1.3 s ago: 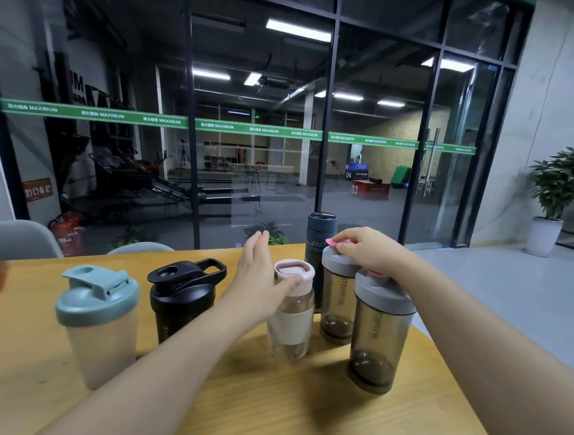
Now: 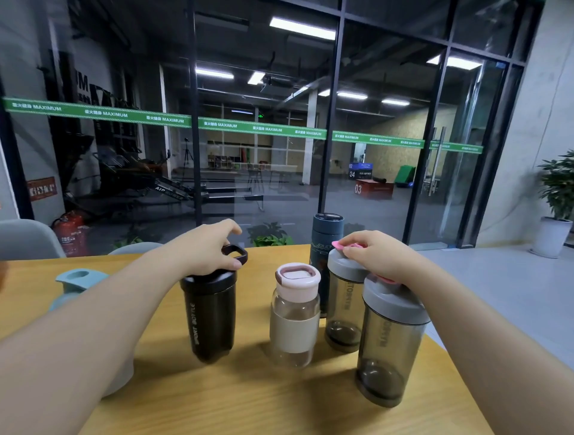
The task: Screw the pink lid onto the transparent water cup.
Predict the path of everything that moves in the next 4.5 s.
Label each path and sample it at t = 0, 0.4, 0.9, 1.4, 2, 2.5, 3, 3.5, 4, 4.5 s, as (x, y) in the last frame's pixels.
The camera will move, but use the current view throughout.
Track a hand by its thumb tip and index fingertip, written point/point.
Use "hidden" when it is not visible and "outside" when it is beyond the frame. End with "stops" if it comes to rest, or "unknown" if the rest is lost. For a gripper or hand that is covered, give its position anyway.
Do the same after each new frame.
black shaker bottle: (211, 307) (259, 286) (276, 288) (267, 290) stops
frosted shaker bottle with teal lid: (97, 332) (97, 332) (97, 332) (97, 332) (97, 332) (97, 332) (97, 339) (98, 340) (114, 345) (224, 359)
left hand: (243, 263)/(242, 228) (283, 252)/(283, 222) (306, 255)/(304, 228) (305, 247)/(303, 221) (227, 271)/(233, 234) (175, 304)/(162, 271) (139, 295)/(147, 274) (99, 295)/(141, 267) (149, 305)/(167, 280) (239, 302)/(244, 274)
right hand: (340, 242)/(333, 245) (341, 245)/(331, 227) (342, 248)/(328, 240) (337, 248)/(326, 241) (332, 242)/(330, 240) (296, 254)/(294, 242) (283, 265)/(283, 253) (277, 272)/(271, 261) (274, 282)/(268, 271) (253, 317)/(256, 270)

